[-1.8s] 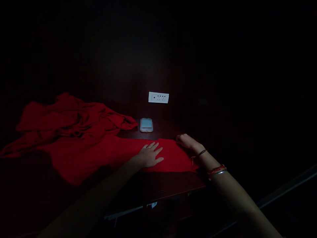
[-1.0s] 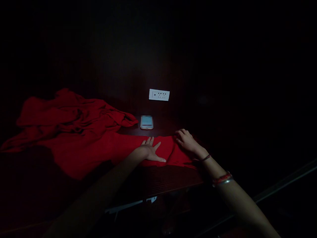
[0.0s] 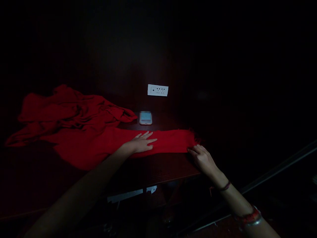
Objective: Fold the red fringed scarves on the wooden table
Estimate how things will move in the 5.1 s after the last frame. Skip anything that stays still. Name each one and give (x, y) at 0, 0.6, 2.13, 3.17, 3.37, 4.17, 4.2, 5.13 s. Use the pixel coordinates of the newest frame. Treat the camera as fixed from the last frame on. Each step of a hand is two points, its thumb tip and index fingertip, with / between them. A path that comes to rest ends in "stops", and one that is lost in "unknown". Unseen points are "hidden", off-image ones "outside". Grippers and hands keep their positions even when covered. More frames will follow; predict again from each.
red fringed scarf: (127, 138) (134, 144) (137, 153) (140, 143) (139, 144) (141, 140) (140, 139) (136, 142)
left hand: (153, 147)/(157, 140) (111, 155)/(113, 140) (103, 156)/(111, 149) (108, 139)/(116, 139) (108, 149)/(112, 151) (121, 138)/(124, 138) (122, 139)/(123, 138) (118, 151)/(118, 135)
right hand: (192, 153)/(187, 150) (165, 147)/(162, 136) (162, 149)/(157, 138) (166, 144)/(163, 138) unknown

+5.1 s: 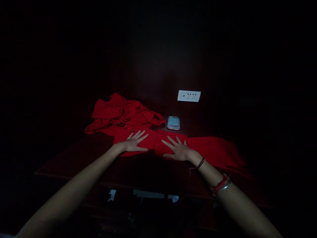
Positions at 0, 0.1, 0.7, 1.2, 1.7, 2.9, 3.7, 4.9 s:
red fringed scarf: (163, 145) (163, 146) (162, 144) (163, 146) (163, 148) (165, 151) stops
left hand: (147, 151)/(148, 136) (142, 151)/(144, 135) (119, 132)/(116, 130) (120, 136)/(116, 126) (143, 152)/(142, 139) (151, 145)/(153, 139) (147, 148)/(145, 143) (139, 158)/(145, 138)
right hand: (163, 157)/(162, 141) (163, 158)/(162, 142) (160, 162)/(156, 149) (165, 164)/(160, 152) (171, 157)/(168, 139) (208, 170)/(198, 163) (208, 169)/(199, 163) (204, 173)/(198, 170)

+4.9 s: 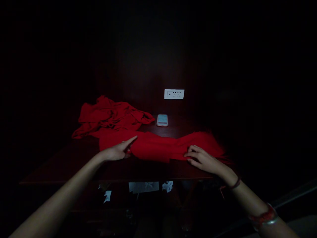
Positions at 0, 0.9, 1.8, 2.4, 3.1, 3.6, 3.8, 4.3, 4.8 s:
red fringed scarf: (155, 147) (159, 147) (153, 138) (153, 140) (152, 140) (150, 136) (150, 135) (150, 136) (151, 140)
left hand: (131, 154)/(136, 136) (160, 157)/(161, 141) (170, 148)/(171, 149) (173, 151)/(175, 146) (170, 149)/(174, 147) (168, 137)/(173, 134) (168, 138)/(174, 136) (170, 146)/(169, 147) (167, 161)/(169, 162)
right hand: (188, 158)/(184, 157) (176, 143)/(175, 140) (192, 152)/(188, 149) (198, 145)/(194, 144) (200, 154)/(193, 152) (193, 131)/(193, 132) (192, 128)/(192, 130) (198, 134)/(198, 137) (187, 141)/(186, 138)

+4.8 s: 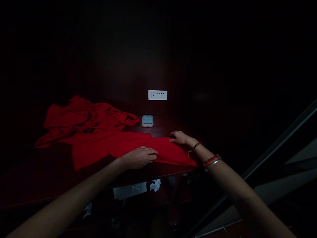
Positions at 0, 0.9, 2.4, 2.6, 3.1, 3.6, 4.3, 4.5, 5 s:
red fringed scarf: (137, 141) (140, 145) (133, 142) (133, 140) (133, 139) (132, 141) (138, 146) (138, 150) (138, 150)
left hand: (153, 161)/(155, 161) (155, 175)/(160, 163) (156, 152)/(157, 142) (153, 151)/(154, 142) (153, 151)/(154, 141) (153, 151)/(155, 143) (91, 144)/(82, 137) (96, 152)/(85, 145) (81, 139)/(74, 137)
right hand: (172, 139)/(171, 137) (158, 133)/(156, 135) (183, 143)/(182, 141) (183, 135)/(181, 132) (196, 125)/(191, 123) (180, 154)/(180, 143) (134, 131)/(136, 124) (128, 142)/(130, 134) (123, 138)/(129, 131)

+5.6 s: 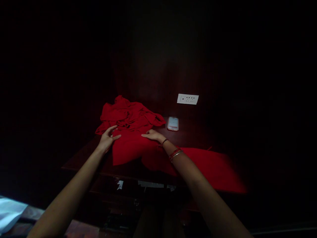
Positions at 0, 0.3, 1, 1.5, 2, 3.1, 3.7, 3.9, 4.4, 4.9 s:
red fringed scarf: (162, 159) (161, 159) (161, 159) (161, 161) (161, 164) (160, 165) (161, 164) (161, 164) (161, 158) (161, 158)
left hand: (122, 135)/(117, 126) (122, 139)/(121, 135) (125, 131)/(120, 133) (127, 144)/(129, 142) (127, 146)/(134, 142) (139, 139)/(139, 142) (142, 145)/(143, 145) (146, 139)/(146, 142) (133, 136)/(130, 138) (124, 131)/(126, 128)
right hand: (142, 136)/(146, 138) (144, 134)/(143, 132) (140, 140)/(135, 139) (144, 151)/(140, 152) (144, 151)/(140, 152) (149, 152)/(146, 154) (148, 150)/(145, 150) (149, 149)/(146, 149) (145, 139)/(143, 139) (145, 136)/(144, 132)

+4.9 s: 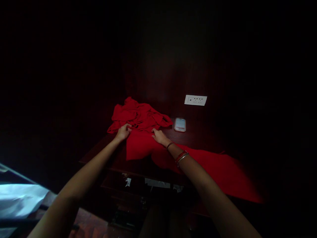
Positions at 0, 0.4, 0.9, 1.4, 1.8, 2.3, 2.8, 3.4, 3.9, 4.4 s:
red fringed scarf: (168, 157) (170, 163) (168, 161) (169, 165) (170, 161) (171, 159) (175, 158) (174, 156) stops
left hand: (133, 130)/(134, 128) (136, 157)/(135, 145) (140, 151)/(138, 140) (139, 155)/(135, 141) (132, 148)/(126, 138) (138, 150)/(135, 138) (163, 148)/(162, 140) (165, 142)/(164, 139) (169, 136)/(167, 138) (167, 133)/(165, 133)
right hand: (153, 135)/(151, 132) (149, 161)/(149, 146) (145, 149)/(145, 139) (144, 161)/(143, 147) (156, 147)/(156, 135) (172, 155)/(173, 140) (186, 157)/(186, 145) (181, 146)/(179, 145) (183, 144)/(181, 141) (188, 146)/(183, 145)

